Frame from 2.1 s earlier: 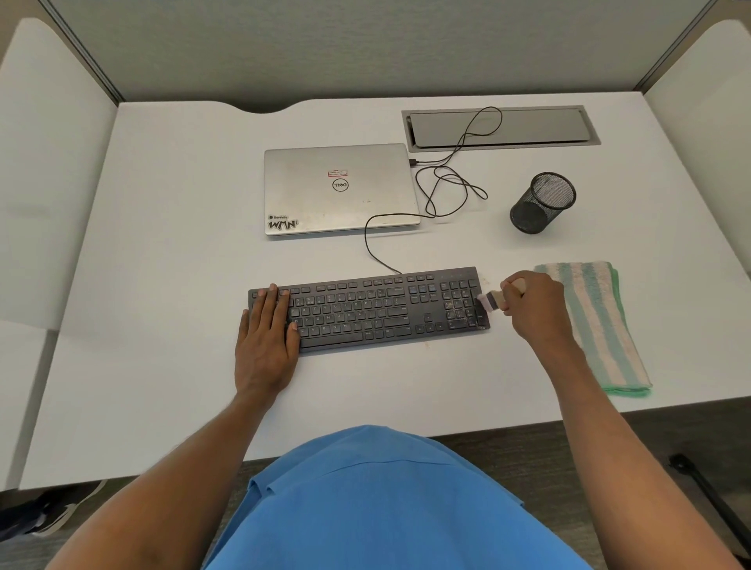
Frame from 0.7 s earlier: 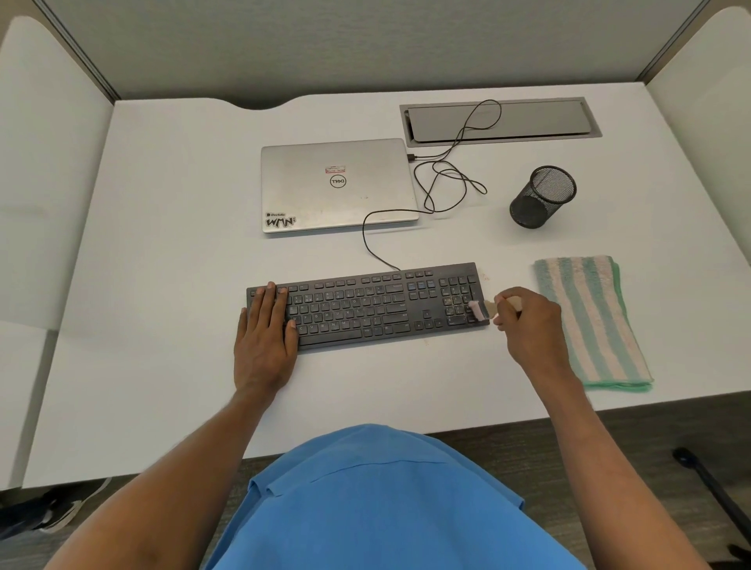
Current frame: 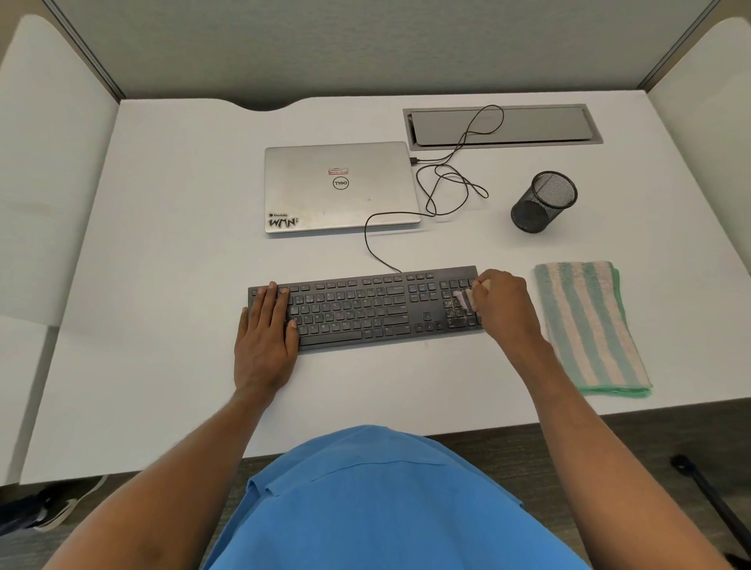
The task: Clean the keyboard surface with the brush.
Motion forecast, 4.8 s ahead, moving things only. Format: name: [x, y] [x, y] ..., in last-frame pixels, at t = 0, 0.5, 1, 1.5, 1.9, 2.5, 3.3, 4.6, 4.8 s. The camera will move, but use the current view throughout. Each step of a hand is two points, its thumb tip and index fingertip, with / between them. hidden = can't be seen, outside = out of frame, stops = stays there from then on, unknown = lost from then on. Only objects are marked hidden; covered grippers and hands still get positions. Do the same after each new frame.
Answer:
small wooden-handled brush: [471, 297] [472, 301] [477, 308] [451, 283] [457, 290] [456, 289] [460, 280] [441, 303] [464, 300]
right hand: [480, 283]/[476, 291] [484, 284]/[481, 293] [487, 292]/[483, 300] [460, 275]/[454, 283] [464, 282]/[461, 287] [466, 292]/[459, 299] [471, 267]/[465, 275] [446, 296]/[442, 301] [474, 293]/[467, 297]

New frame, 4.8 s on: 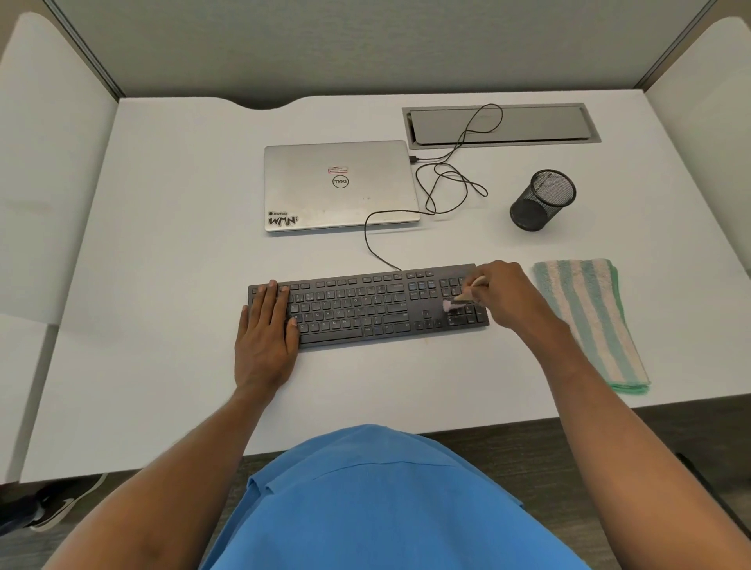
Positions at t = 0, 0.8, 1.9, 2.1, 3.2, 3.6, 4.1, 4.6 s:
small wooden-handled brush: [464, 297] [462, 294] [451, 306] [460, 308] [460, 308] [447, 297] [470, 291] [483, 289]
right hand: [474, 291]/[467, 294] [471, 284]/[466, 289] [459, 296]/[453, 302] [471, 299]/[463, 303] [473, 297]/[464, 301] [459, 286]/[452, 292] [480, 279]/[474, 288] [494, 275]/[487, 285]

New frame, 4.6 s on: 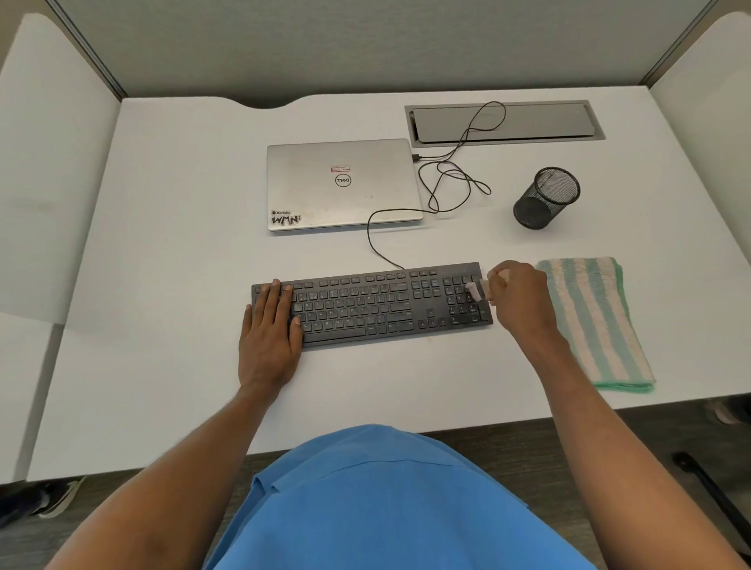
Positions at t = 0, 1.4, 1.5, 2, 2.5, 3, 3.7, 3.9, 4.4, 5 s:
small wooden-handled brush: [487, 288] [465, 303] [471, 305] [493, 320] [483, 325] [485, 326] [470, 313] [485, 327] [489, 294] [485, 319]
right hand: [498, 273]/[492, 283] [473, 292]/[469, 302] [485, 295]/[480, 305] [499, 306]/[494, 316] [492, 318]/[486, 318] [490, 318]/[481, 327] [482, 311]/[475, 312] [496, 308]/[485, 317] [493, 283]/[489, 291] [496, 325]/[494, 317]

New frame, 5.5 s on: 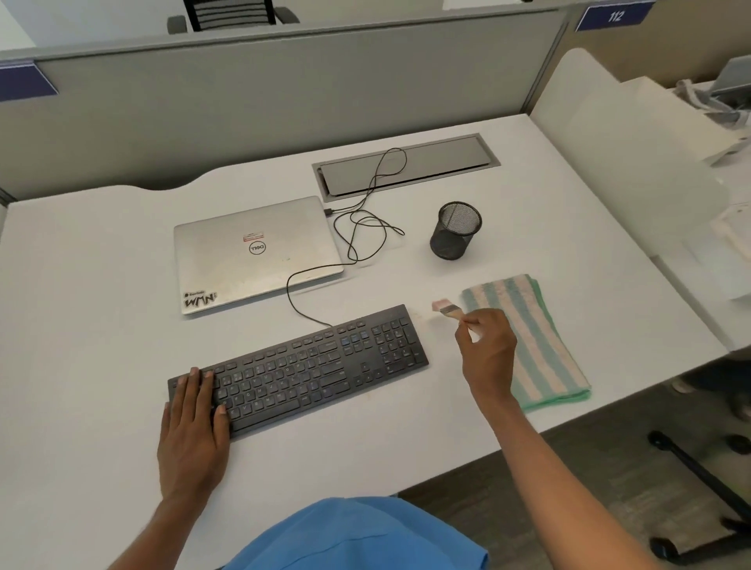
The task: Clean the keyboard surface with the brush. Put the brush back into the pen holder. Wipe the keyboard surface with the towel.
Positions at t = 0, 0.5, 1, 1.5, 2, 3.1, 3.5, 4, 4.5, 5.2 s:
small wooden-handled brush: [461, 317] [451, 294] stops
green and white striped towel: [527, 341] [527, 341] [527, 341] [527, 341] [526, 340] [496, 352] [389, 349] [384, 358] [315, 378] [316, 374]
left hand: [216, 408]/[205, 377] [218, 407]/[205, 376] [218, 406]/[207, 374] [229, 402]/[215, 373] [309, 372]/[294, 343] [343, 365]/[333, 333] [273, 369]/[267, 336] [211, 389]/[201, 361] [206, 389]/[199, 362] [203, 392]/[197, 363]
right hand: [463, 323]/[465, 320] [456, 307]/[453, 302] [447, 306]/[446, 297] [473, 310]/[475, 295] [479, 340]/[501, 305] [510, 337]/[495, 325] [370, 338]/[380, 313] [345, 353]/[353, 319] [270, 377]/[281, 343] [289, 388]/[279, 351]

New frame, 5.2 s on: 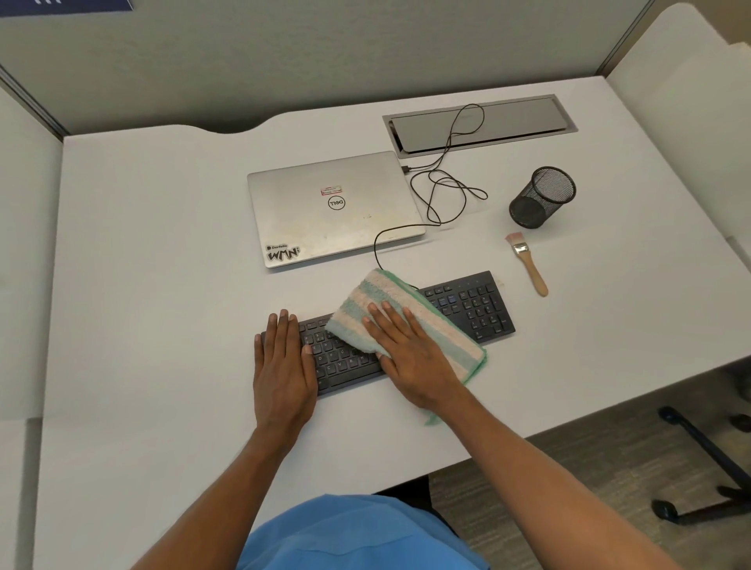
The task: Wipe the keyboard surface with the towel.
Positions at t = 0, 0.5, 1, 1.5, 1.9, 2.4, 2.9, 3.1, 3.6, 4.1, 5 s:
green and white striped towel: [406, 336] [487, 325] [399, 346] [333, 357] [313, 365] [375, 363] [488, 336] [460, 335] [353, 357] [432, 365] [571, 337]
left hand: [299, 347]/[287, 319] [300, 346]/[288, 318] [291, 345]/[283, 316] [260, 379]/[255, 346] [267, 385]/[260, 351] [263, 386]/[256, 355] [263, 385]/[256, 353] [262, 385]/[255, 353] [263, 385]/[256, 353] [341, 377]/[298, 323] [411, 377]/[379, 287]
right hand: [385, 348]/[376, 311] [459, 317]/[466, 285] [361, 349]/[370, 312] [295, 365]/[298, 327] [282, 392]/[271, 353] [364, 397]/[339, 360] [459, 339]/[458, 303] [425, 333]/[428, 298] [322, 375]/[313, 338] [427, 344]/[421, 318] [588, 321]/[577, 310]

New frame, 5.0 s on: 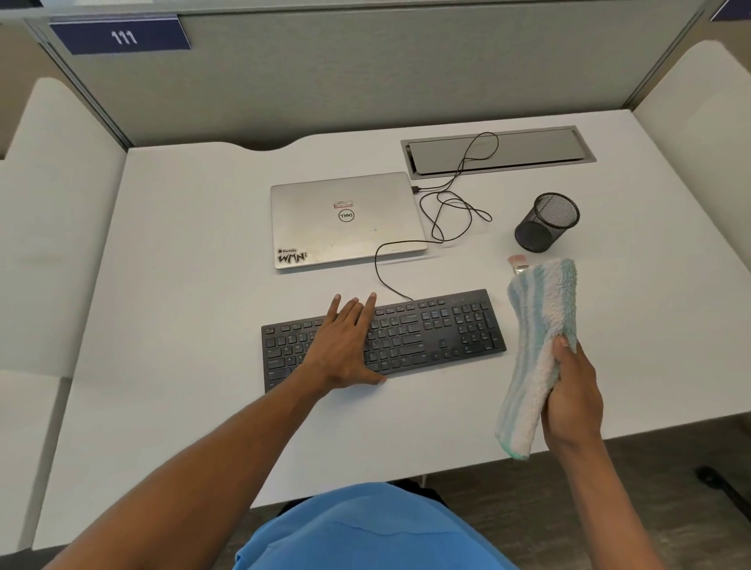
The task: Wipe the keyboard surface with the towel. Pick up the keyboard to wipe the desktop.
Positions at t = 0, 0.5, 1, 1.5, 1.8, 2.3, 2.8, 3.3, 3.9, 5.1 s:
green and white striped towel: [540, 353] [572, 355] [646, 373] [551, 407] [488, 378] [495, 315] [472, 321] [455, 331] [496, 452] [471, 351]
black wired keyboard: [383, 341] [373, 309] [352, 228] [352, 181] [362, 184] [367, 194] [365, 202] [368, 219] [366, 241] [363, 221]
left hand: [392, 381]/[371, 293] [385, 351]/[356, 261] [363, 265]/[333, 166] [361, 224]/[333, 123] [372, 225]/[345, 129] [377, 231]/[351, 145] [376, 237]/[350, 153] [380, 256]/[355, 172] [378, 282]/[355, 193] [369, 260]/[347, 178]
right hand: [556, 338]/[547, 326] [595, 340]/[573, 332] [665, 356]/[640, 356] [520, 388]/[531, 368] [460, 355]/[461, 333] [484, 303]/[484, 290] [481, 296]/[474, 292] [432, 334]/[413, 315] [487, 456]/[463, 472] [436, 348]/[431, 316]

